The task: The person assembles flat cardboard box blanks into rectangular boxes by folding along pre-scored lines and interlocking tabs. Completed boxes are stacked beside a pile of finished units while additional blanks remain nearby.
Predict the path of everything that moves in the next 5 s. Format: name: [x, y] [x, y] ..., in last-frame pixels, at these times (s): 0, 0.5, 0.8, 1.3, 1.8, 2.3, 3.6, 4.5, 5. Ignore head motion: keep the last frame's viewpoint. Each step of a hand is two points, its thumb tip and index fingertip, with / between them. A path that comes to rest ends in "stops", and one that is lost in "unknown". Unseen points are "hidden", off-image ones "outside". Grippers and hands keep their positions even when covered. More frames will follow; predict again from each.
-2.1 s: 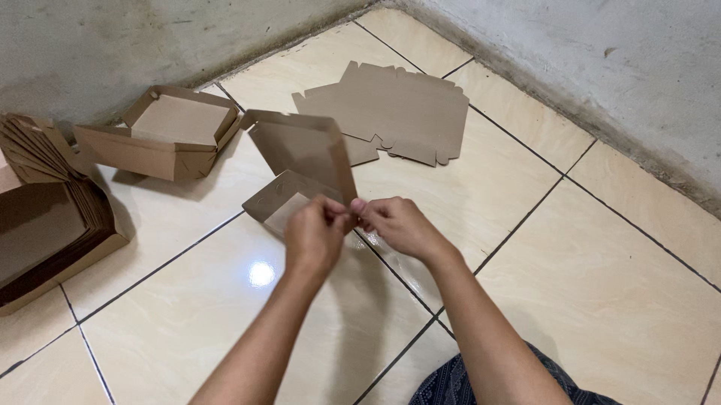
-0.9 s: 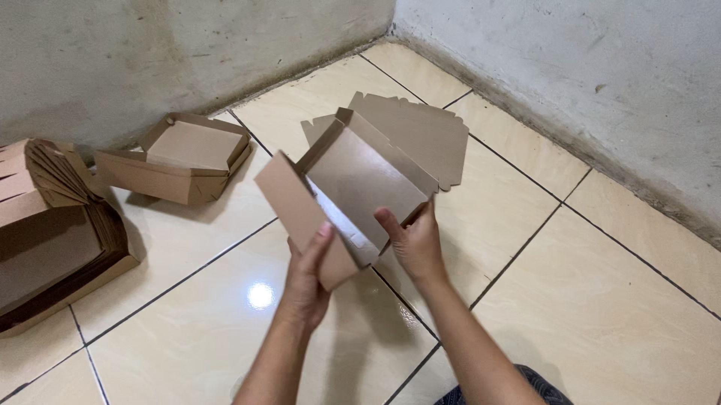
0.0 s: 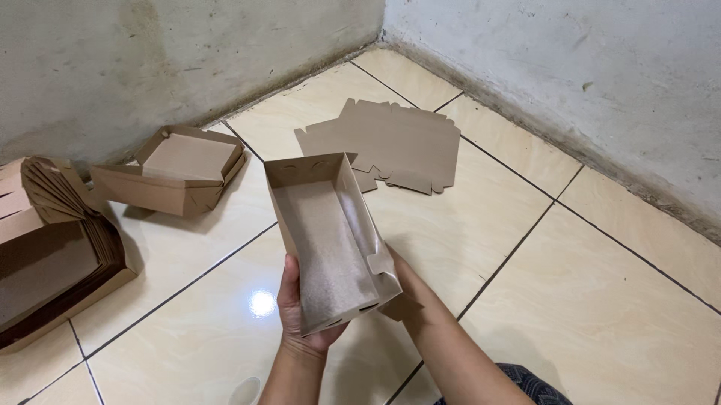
brown cardboard clamshell box: [332, 242] [356, 214] [309, 193] [308, 182] [330, 223] [353, 260] [306, 216] [330, 207] [321, 204]
left hand: [288, 257]/[328, 238] [290, 253]/[340, 233] [300, 232]/[333, 208] [301, 234]/[342, 208] [287, 211]/[325, 196] [327, 234]/[342, 229] [324, 197]/[342, 207] [372, 235]/[379, 240] [360, 229]/[372, 237]
right hand: [366, 232]/[349, 237] [404, 188]/[432, 185] [362, 218]/[379, 207] [360, 215]/[368, 217] [363, 211]/[371, 207] [366, 203]/[372, 207] [369, 224]/[368, 215] [374, 211]/[379, 211] [369, 209]/[373, 212]

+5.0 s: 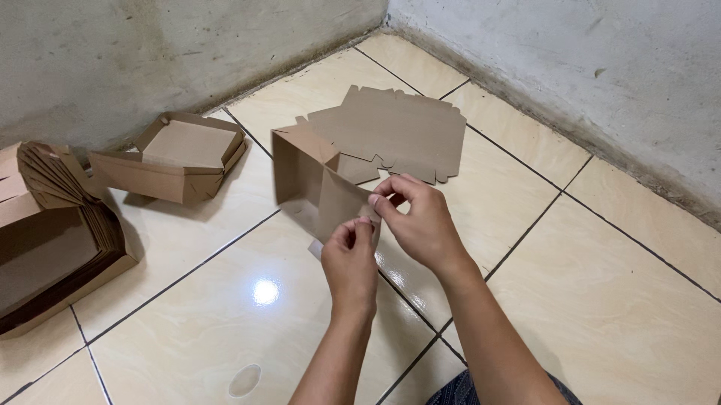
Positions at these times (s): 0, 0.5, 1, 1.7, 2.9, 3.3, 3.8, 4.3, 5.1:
brown cardboard clamshell box: [323, 191] [315, 207] [310, 203] [265, 197] [336, 167] [353, 206] [334, 208] [318, 207] [314, 222]
left hand: [363, 217]/[375, 225] [358, 206]/[372, 217] [355, 208]/[363, 217] [364, 196]/[368, 194] [343, 153]/[346, 160] [356, 179]/[357, 183] [357, 187]/[360, 191] [362, 190]/[362, 197] [357, 178]/[365, 184]
right hand: [373, 197]/[377, 199] [374, 192]/[375, 204] [365, 206]/[370, 208] [371, 200]/[375, 197] [365, 195]/[378, 179] [378, 180]/[375, 181] [376, 181]/[373, 183] [373, 186]/[374, 190] [370, 193]/[373, 180]

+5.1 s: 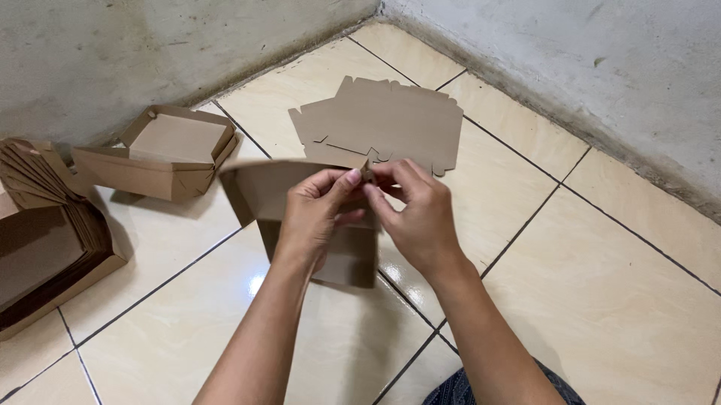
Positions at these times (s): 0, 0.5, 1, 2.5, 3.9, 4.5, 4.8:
brown cardboard clamshell box: [310, 219] [314, 242] [309, 261] [329, 250] [155, 140] [179, 146] [183, 140]
small stack of nested cardboard boxes: [159, 154] [159, 154] [159, 154] [159, 154] [158, 207] [167, 204] [179, 201]
left hand: [354, 174]/[362, 179] [363, 177]/[365, 182] [349, 193]/[350, 201] [272, 223]/[285, 234] [215, 233]/[179, 216] [210, 238]/[181, 217] [210, 239]/[183, 218]
right hand: [367, 189]/[370, 175] [373, 183]/[377, 173] [366, 193]/[365, 189] [386, 195]/[400, 190] [235, 159]/[241, 162] [257, 154]/[259, 154] [255, 160]/[267, 145]

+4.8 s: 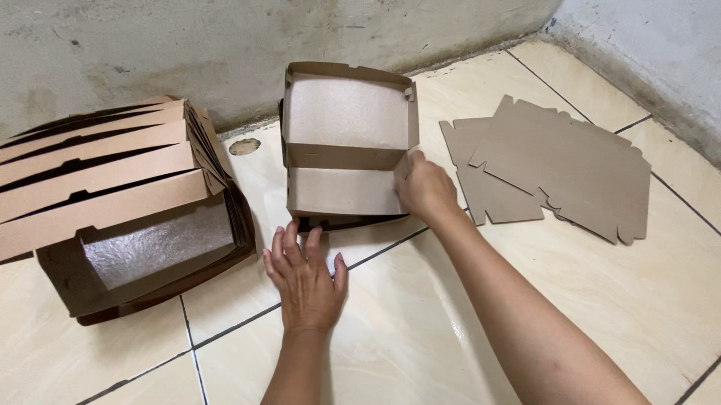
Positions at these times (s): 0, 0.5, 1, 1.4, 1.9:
brown cardboard clamshell box: [348, 144] [338, 155] [305, 158] [311, 153] [311, 153]
small stack of nested cardboard boxes: [341, 220] [339, 224] [320, 219] [317, 173] [317, 173]
left hand: [338, 260]/[317, 229] [340, 259]/[321, 218] [335, 258]/[305, 214] [341, 269]/[288, 229] [239, 396]/[124, 346]
right hand: [401, 178]/[414, 163] [394, 176]/[400, 162] [399, 205]/[406, 190] [474, 240]/[475, 215] outside/[683, 323]

